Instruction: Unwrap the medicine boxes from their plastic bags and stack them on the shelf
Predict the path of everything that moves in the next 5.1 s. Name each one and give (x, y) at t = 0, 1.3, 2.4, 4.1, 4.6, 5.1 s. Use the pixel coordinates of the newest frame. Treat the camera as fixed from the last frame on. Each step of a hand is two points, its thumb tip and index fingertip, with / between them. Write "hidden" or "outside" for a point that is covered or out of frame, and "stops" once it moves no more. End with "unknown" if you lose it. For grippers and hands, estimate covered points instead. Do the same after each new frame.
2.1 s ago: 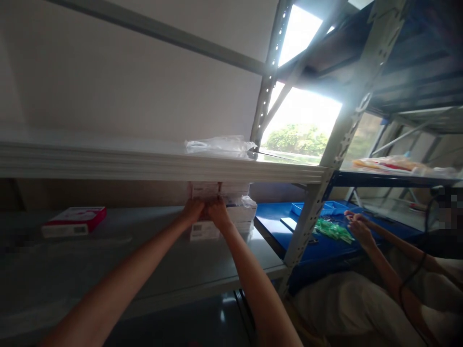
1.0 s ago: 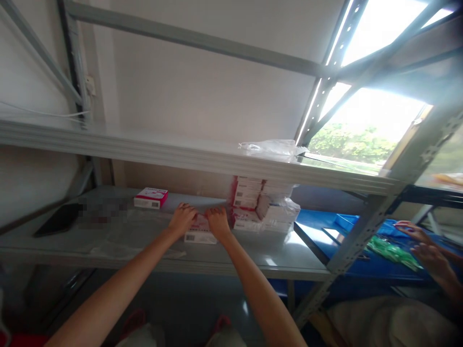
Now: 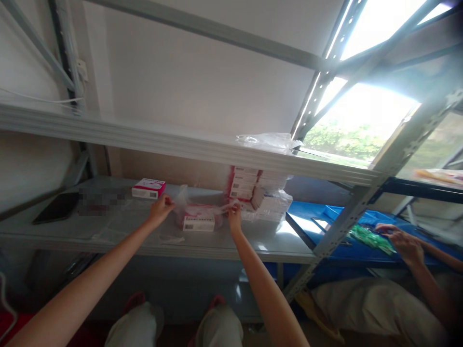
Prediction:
pink and white medicine box: (199, 220) (199, 220) (200, 217) (199, 219) (201, 207) (205, 200)
clear plastic bag: (197, 212) (198, 224) stops
left hand: (173, 204)/(172, 201) (185, 222)/(181, 228) (187, 209)/(191, 202) unknown

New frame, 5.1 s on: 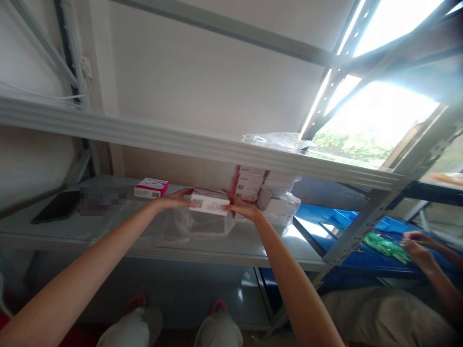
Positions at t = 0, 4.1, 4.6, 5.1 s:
pink and white medicine box: (210, 201) (148, 181) stops
left hand: (195, 205)/(200, 192) (190, 217)/(197, 215) (194, 217)/(195, 215) (179, 221)/(174, 221)

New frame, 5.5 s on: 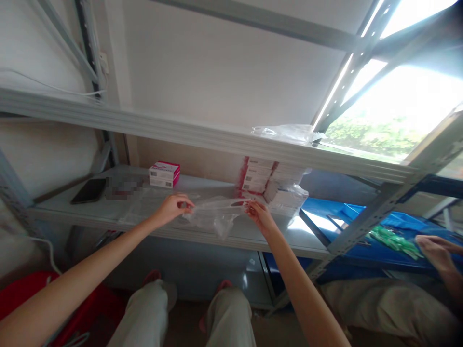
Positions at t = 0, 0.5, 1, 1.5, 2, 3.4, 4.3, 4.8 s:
clear plastic bag: (218, 214) (219, 213) (223, 209) (220, 201) (211, 198) (190, 196) (198, 196) (203, 199)
left hand: (194, 211)/(194, 208) (194, 218)/(191, 211) (199, 204)/(197, 205) (196, 182)/(192, 181) (186, 169)/(185, 167) unknown
right hand: (248, 201)/(248, 202) (248, 204)/(248, 204) (255, 203)/(255, 203) (269, 194)/(269, 187) (271, 190)/(271, 189) (201, 213)/(208, 200) (209, 200)/(208, 195) (206, 203)/(205, 201)

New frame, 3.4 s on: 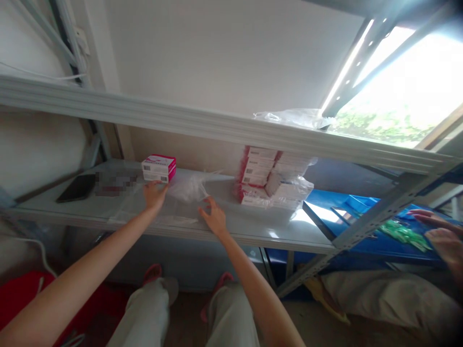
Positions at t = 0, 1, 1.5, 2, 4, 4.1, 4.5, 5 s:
clear plastic bag: (185, 192) (194, 191) (199, 195) (198, 199) (181, 207) (176, 206) (153, 208) (150, 206)
right hand: (198, 209)/(205, 196) (206, 196)/(206, 190) (203, 200)/(202, 197) (240, 202)/(238, 202) (172, 183)/(176, 185) (167, 180)/(169, 183) (137, 184)/(141, 185) (136, 182)/(140, 184)

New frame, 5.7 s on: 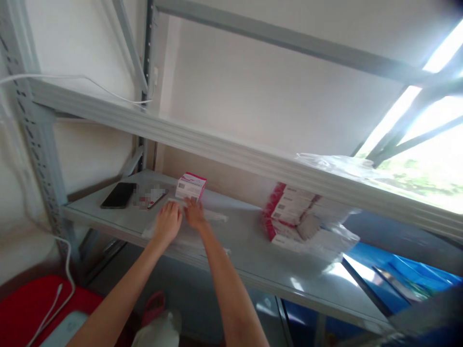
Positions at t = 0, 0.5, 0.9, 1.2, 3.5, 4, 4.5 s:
pink and white medicine box: (286, 235) (286, 235) (286, 235) (286, 235) (286, 235) (286, 235) (295, 238)
left hand: (181, 212)/(182, 210) (186, 220)/(182, 212) (187, 221)/(182, 212) (186, 222)/(182, 212) (274, 263)/(284, 255) (279, 232)/(287, 227) (284, 228)/(282, 226)
right hand: (185, 209)/(184, 200) (188, 217)/(191, 208) (203, 213)/(206, 208) (198, 213)/(205, 202) unknown

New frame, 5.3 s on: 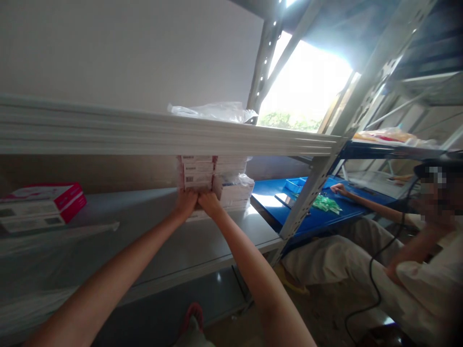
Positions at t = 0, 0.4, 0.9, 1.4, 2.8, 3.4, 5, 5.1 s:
pink and white medicine box: (198, 209) (179, 219) (151, 244) (148, 243) (148, 243) (151, 240) (150, 240) (151, 234)
clear plastic bag: (198, 202) (179, 209) (146, 233) (135, 237) (138, 236) (144, 235) (141, 254) (140, 252)
left hand: (196, 196)/(198, 199) (174, 198)/(175, 202) (132, 230)/(137, 233) (70, 238)/(72, 233) (110, 238)/(114, 236) (138, 247)/(144, 244) (138, 246)/(150, 234) (142, 248)/(151, 226)
right hand: (202, 200)/(200, 202) (183, 197)/(182, 200) (148, 224)/(148, 226) (190, 212)/(189, 215) (165, 226)/(163, 217) (155, 252)/(155, 247) (158, 261)/(139, 240) (155, 259)/(144, 228)

